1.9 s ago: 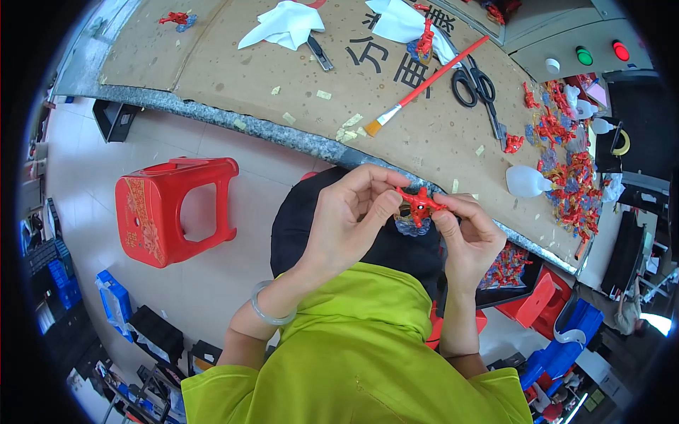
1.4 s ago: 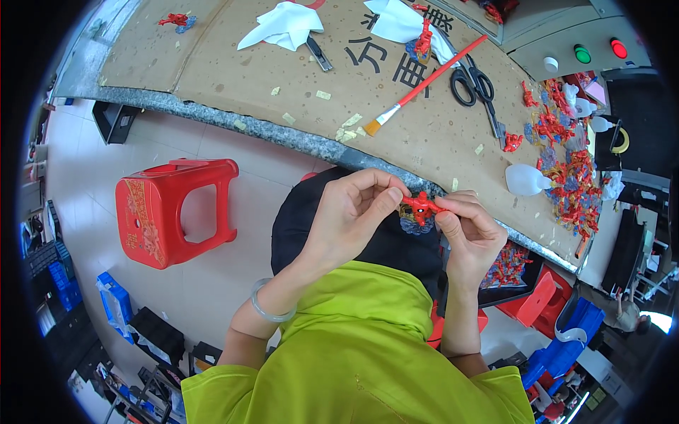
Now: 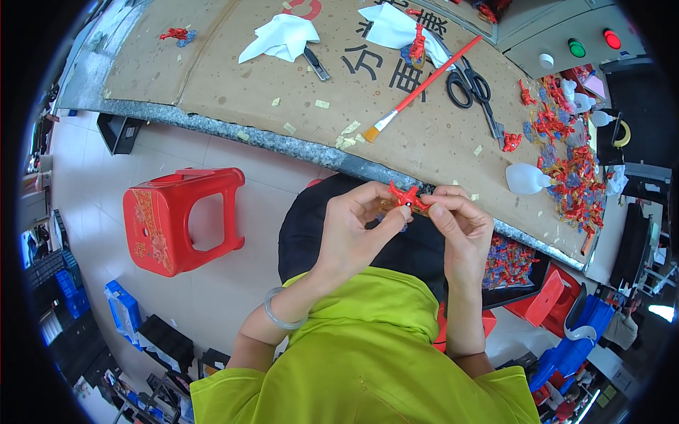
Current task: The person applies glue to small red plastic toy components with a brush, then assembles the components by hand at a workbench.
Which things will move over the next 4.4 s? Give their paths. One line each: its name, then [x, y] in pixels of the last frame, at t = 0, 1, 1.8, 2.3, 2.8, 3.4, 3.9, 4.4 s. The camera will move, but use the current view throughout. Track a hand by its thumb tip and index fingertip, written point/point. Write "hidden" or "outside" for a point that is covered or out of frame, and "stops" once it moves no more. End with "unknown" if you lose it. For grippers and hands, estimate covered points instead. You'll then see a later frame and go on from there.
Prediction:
red toy figurine with blue base: [405, 201] [360, 191] [376, 209] [380, 204] [398, 206] [408, 212] [413, 211] [424, 214]
red-handled paintbrush: [422, 87] [495, 123] [525, 174] [479, 109] [474, 105] stops
left hand: [406, 212]/[409, 203] [362, 198]/[355, 191] [376, 210]/[379, 210] [380, 209]/[383, 205] [401, 212]/[391, 181] [405, 226]/[400, 182] [395, 209]/[407, 189] [406, 231]/[403, 188]
right hand: [432, 210]/[429, 199] [475, 118]/[475, 106] [466, 177]/[483, 164] [465, 128]/[474, 117] [419, 192]/[415, 184] [427, 194]/[418, 193] [441, 196]/[432, 191] [445, 201]/[436, 191]

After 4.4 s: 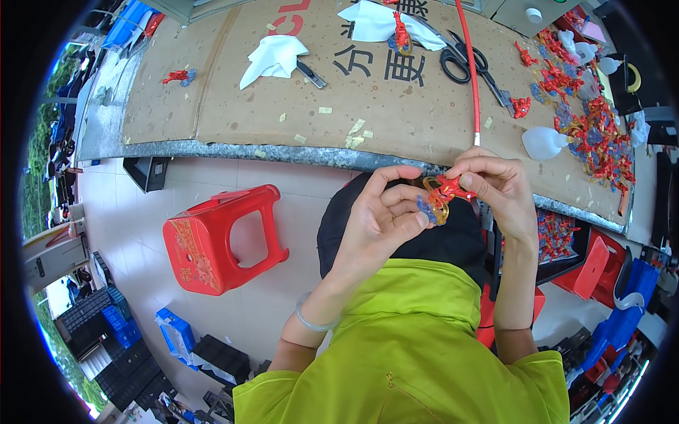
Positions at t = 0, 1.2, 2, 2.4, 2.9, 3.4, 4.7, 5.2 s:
red toy figurine with blue base: hidden hidden hidden hidden hidden outside [436, 166] [441, 172]
left hand: [426, 216]/[418, 174] [432, 235]/[420, 182] [390, 119]/[388, 80] outside outside outside [427, 176]/[415, 145] [433, 184]/[423, 150]
right hand: [461, 180]/[450, 171] [468, 193]/[458, 186] [498, 239]/[498, 227] [459, 165]/[456, 154] [454, 171]/[450, 156] [476, 164]/[473, 154] [464, 164]/[457, 158] [467, 163]/[459, 160]

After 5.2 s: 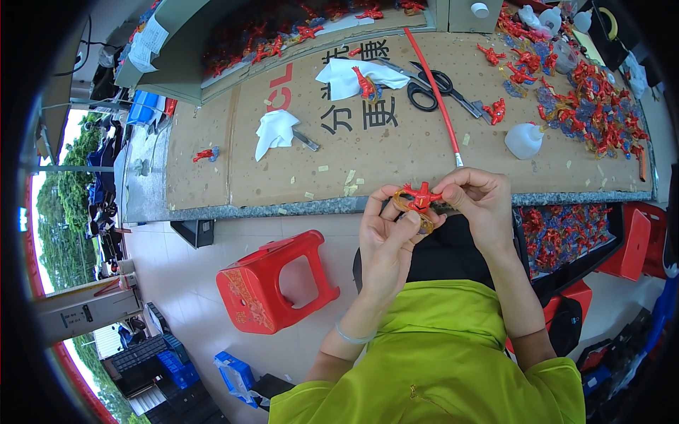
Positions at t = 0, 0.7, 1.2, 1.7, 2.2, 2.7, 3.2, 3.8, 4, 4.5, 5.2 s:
red toy figurine with blue base: [420, 201] [433, 217] hidden hidden hidden hidden hidden hidden hidden hidden hidden
red toy figurine with blue base: hidden hidden hidden hidden hidden [408, 162] [433, 220] [453, 86] [462, 50] [472, 62] [471, 67]
left hand: [413, 213]/[402, 186] [436, 222]/[420, 194] [278, 6]/[272, 6] outside outside [407, 168]/[415, 154] [430, 227]/[436, 214] [388, 223]/[388, 198] [395, 224]/[397, 207] [381, 194]/[384, 184] [448, 65]/[471, 58]
right hand: [442, 187]/[436, 186] [436, 189]/[431, 194] [491, 192]/[488, 187] [485, 201]/[482, 188] [482, 201]/[482, 188] [483, 202]/[480, 189] [453, 204]/[440, 201] [453, 94]/[457, 89] [467, 57]/[471, 51] [470, 104]/[476, 84] [539, 132]/[541, 126]

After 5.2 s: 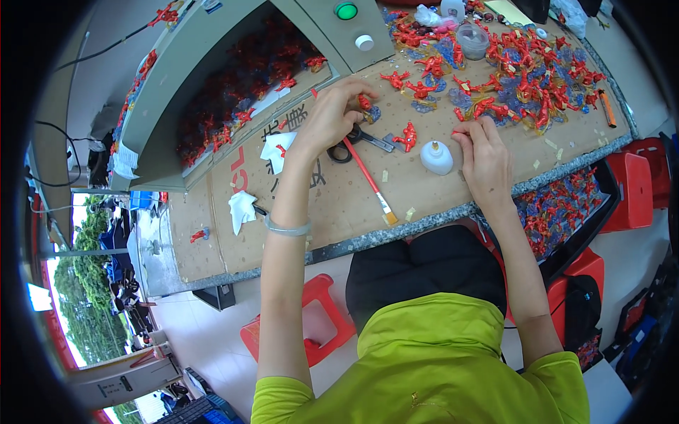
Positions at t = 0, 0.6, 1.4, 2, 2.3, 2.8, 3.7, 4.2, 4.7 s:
red toy figurine with blue base: [367, 106] [325, 122] [355, 234] [360, 245] [341, 250] [339, 256] [358, 243] [360, 244] [357, 253]
white plastic glue bottle: [436, 157] [436, 157] [436, 157] [436, 157] [436, 157] [448, 157] [408, 231] [414, 231] [408, 267]
small red plastic toy limb: [460, 130] [473, 139] [481, 203] [406, 192] [395, 195] stops
left hand: [354, 109]/[372, 92] [329, 132]/[328, 114] [364, 242]/[356, 215] [361, 244]/[362, 225] [336, 245]/[344, 233] [331, 247]/[345, 236] [369, 250]/[357, 226] [373, 253]/[357, 229] [351, 255]/[360, 229]
right hand: [460, 135]/[462, 127] [481, 141]/[491, 124] [494, 206]/[472, 199] [423, 199]/[420, 187] [434, 190]/[448, 169] [436, 158]/[450, 124] [416, 231]/[424, 214] [431, 229]/[430, 213] [414, 271]/[429, 233]

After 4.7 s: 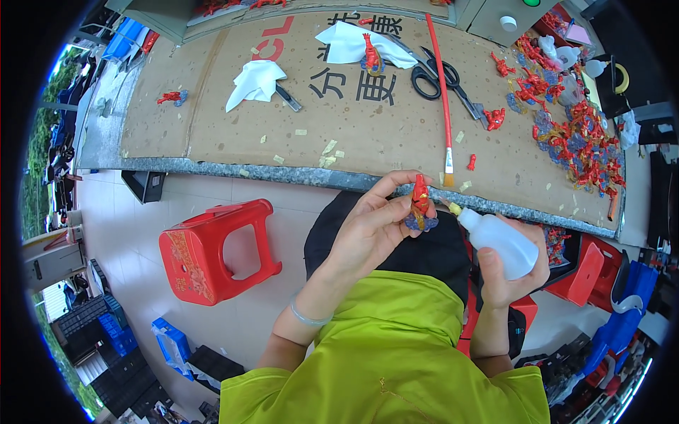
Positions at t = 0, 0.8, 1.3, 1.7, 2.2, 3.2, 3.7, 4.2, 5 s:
red toy figurine with blue base: [420, 201] [419, 202] [418, 203] [416, 198] [416, 199] [372, 172] [263, 182] [267, 187] [274, 195]
white plastic glue bottle: [501, 244] [488, 245] [487, 244] [486, 244] [486, 244] [528, 162] stops
white wiping cloth: [256, 83] [256, 83] [256, 83] [256, 83] [256, 83] [256, 83] [254, 82] [281, 168] [254, 122]
left hand: [407, 200]/[422, 176] [405, 198]/[422, 176] [404, 201]/[420, 177] [407, 200]/[416, 169] [409, 200]/[416, 170] [370, 184]/[356, 145] [257, 190]/[250, 165] [286, 185]/[277, 168] [272, 201]/[267, 183]
right hand: [479, 248]/[506, 218] [458, 247]/[493, 218] [459, 246]/[493, 217] [460, 248]/[490, 220] [461, 247]/[490, 219] [532, 176]/[558, 166] [261, 66]/[255, 57] [287, 163]/[289, 154] [272, 114]/[255, 107]

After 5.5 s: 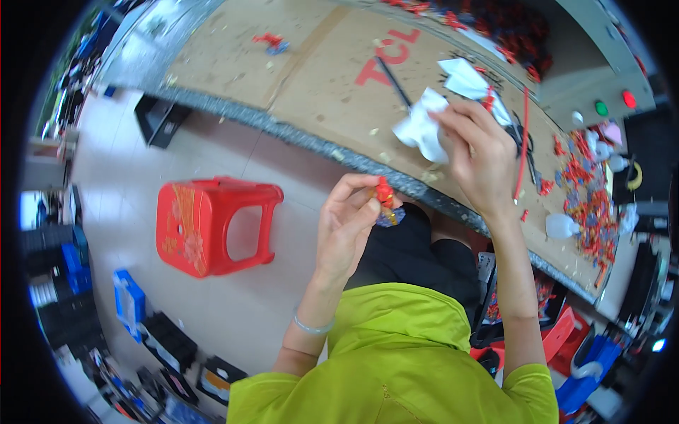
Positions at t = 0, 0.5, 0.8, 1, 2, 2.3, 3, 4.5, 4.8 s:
red toy figurine with blue base: [386, 199] [486, 201] [496, 196] [495, 197] [504, 206] [503, 208] [501, 209] [499, 220] [492, 227]
white wiping cloth: [423, 126] [408, 109] stops
small red plastic toy limb: [524, 215] [524, 215] [520, 210] [529, 211] [516, 211] [515, 213] [511, 210] [512, 216] [508, 219]
left hand: [380, 206]/[380, 184] [478, 195]/[482, 175] [493, 193]/[496, 178] [493, 196]/[495, 180] [499, 206]/[505, 193] [501, 212]/[505, 196] [498, 209]/[505, 196] [495, 219]/[498, 206] [485, 213]/[491, 214]
right hand: [447, 144]/[434, 119] [527, 218]/[533, 218] [518, 216]/[526, 216] [525, 218]/[527, 214] [517, 219]/[522, 213] [517, 220]/[520, 215] [514, 220]/[519, 213] [513, 224]/[514, 214] [509, 221]/[507, 212]

